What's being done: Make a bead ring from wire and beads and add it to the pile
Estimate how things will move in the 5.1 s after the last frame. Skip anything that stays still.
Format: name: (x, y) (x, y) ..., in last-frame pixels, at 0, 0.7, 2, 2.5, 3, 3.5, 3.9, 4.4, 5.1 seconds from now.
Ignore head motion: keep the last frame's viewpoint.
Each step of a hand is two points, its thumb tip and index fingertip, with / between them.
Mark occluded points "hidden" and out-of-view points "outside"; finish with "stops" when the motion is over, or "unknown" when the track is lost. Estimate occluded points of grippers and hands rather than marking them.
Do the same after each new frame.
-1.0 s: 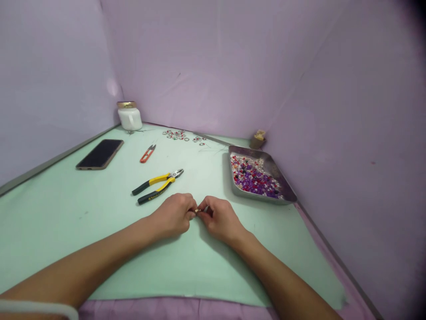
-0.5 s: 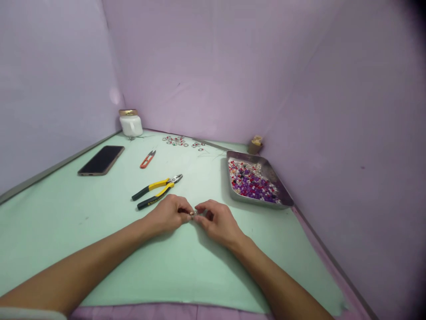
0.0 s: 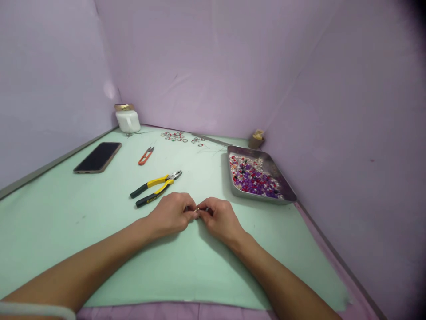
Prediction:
beaded wire ring: (198, 212) (193, 212) (197, 203) (196, 202) (196, 204) (196, 206) (198, 198) stops
left hand: (197, 213)/(195, 214) (189, 211)/(190, 218) (194, 204)/(194, 209) (193, 204)/(194, 206) (193, 205)/(195, 206) (192, 206)/(195, 211) (192, 200)/(194, 201) (196, 196)/(196, 198) (197, 195)/(195, 200)
right hand: (201, 212)/(196, 212) (199, 214)/(195, 216) (280, 263)/(276, 267) (199, 204)/(196, 203) (199, 205)/(197, 203) (199, 207)/(197, 206) (199, 204)/(199, 191) (199, 201)/(197, 198) (199, 199)/(197, 200)

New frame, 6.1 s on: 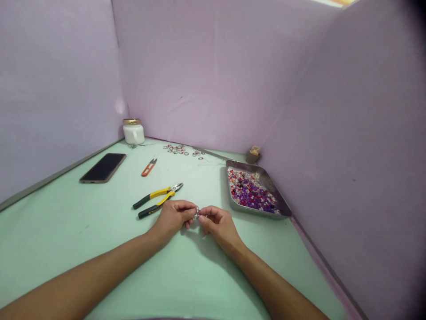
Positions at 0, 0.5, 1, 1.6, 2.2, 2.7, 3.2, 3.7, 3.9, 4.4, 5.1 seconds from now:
left hand: (199, 211)/(199, 212) (196, 213)/(200, 213) (199, 214)/(199, 215) (199, 214)/(197, 215) (199, 217)/(198, 217) (200, 217)/(198, 217) (199, 219)/(197, 221) (199, 217)/(198, 218) (199, 217)/(199, 218) (198, 218)/(198, 222) (197, 218)/(198, 224)
right hand: (198, 217)/(199, 216) (197, 221)/(197, 216) (200, 220)/(200, 220) (199, 219)/(199, 218) (200, 218)/(200, 216) (200, 218)/(201, 220) (200, 221)/(203, 223) (200, 218)/(202, 218) stops

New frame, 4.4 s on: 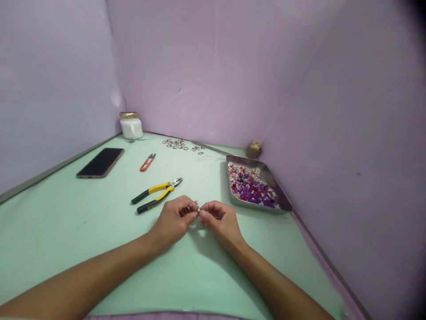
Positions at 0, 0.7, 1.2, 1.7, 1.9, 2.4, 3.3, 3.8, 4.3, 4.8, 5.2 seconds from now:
left hand: (197, 213)/(197, 217) (196, 214)/(197, 219) (195, 216)/(196, 219) (198, 213)/(198, 215) (197, 215)/(198, 216) (196, 213)/(201, 218) (195, 215)/(198, 220) (196, 214)/(198, 216) (195, 214)/(197, 219) (193, 208)/(198, 206) (192, 212)/(196, 215)

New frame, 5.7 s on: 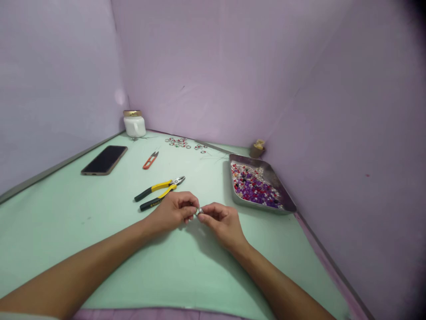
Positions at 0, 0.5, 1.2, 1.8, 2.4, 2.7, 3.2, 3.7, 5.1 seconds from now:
right hand: (199, 217)/(199, 214) (200, 213)/(199, 216) (203, 208)/(201, 210) (200, 211)/(200, 210) (200, 214)/(200, 211) (200, 214)/(200, 211) (201, 214)/(200, 213) (201, 213)/(201, 211) (198, 216)/(196, 212)

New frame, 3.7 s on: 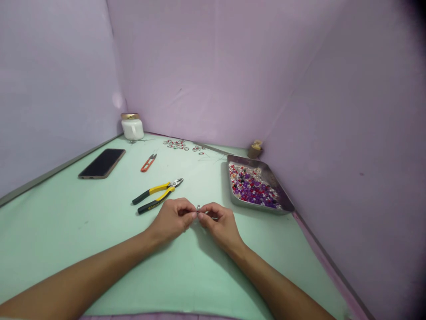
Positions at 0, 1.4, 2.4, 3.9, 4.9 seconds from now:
beaded wire ring: (198, 209) (195, 215) (197, 218) (198, 213) (199, 208)
left hand: (195, 215)/(197, 218) (193, 217)/(195, 217) (192, 219)/(197, 223) (191, 217)/(197, 218) (198, 205)/(193, 217)
right hand: (199, 215)/(199, 213) (196, 218)/(195, 214) (203, 219)/(198, 219) (199, 214)/(201, 212) (201, 211)/(201, 201)

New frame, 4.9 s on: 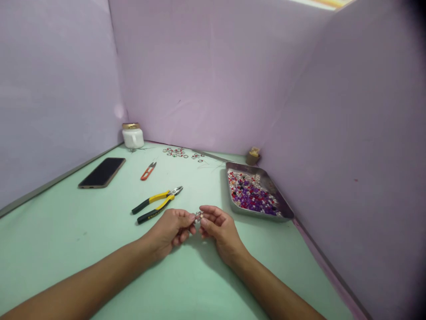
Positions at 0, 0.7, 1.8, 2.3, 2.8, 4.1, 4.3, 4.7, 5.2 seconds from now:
beaded wire ring: (198, 217) (198, 221) (198, 226) (198, 227) (200, 222) (197, 219) (197, 223) stops
left hand: (198, 214)/(193, 227) (197, 225)/(196, 228) (196, 228)/(196, 233) (195, 229)/(196, 232) (195, 227)/(198, 230) (196, 224)/(196, 228) (193, 226)/(195, 231) (193, 227)/(196, 229) (191, 225)/(193, 227)
right hand: (201, 220)/(201, 210) (199, 222)/(201, 216) (198, 227)/(200, 219) (198, 229)/(203, 222) (200, 223)/(205, 219) (200, 225)/(202, 222) (203, 222)/(200, 214) (201, 226)/(197, 224) (198, 229)/(195, 229)

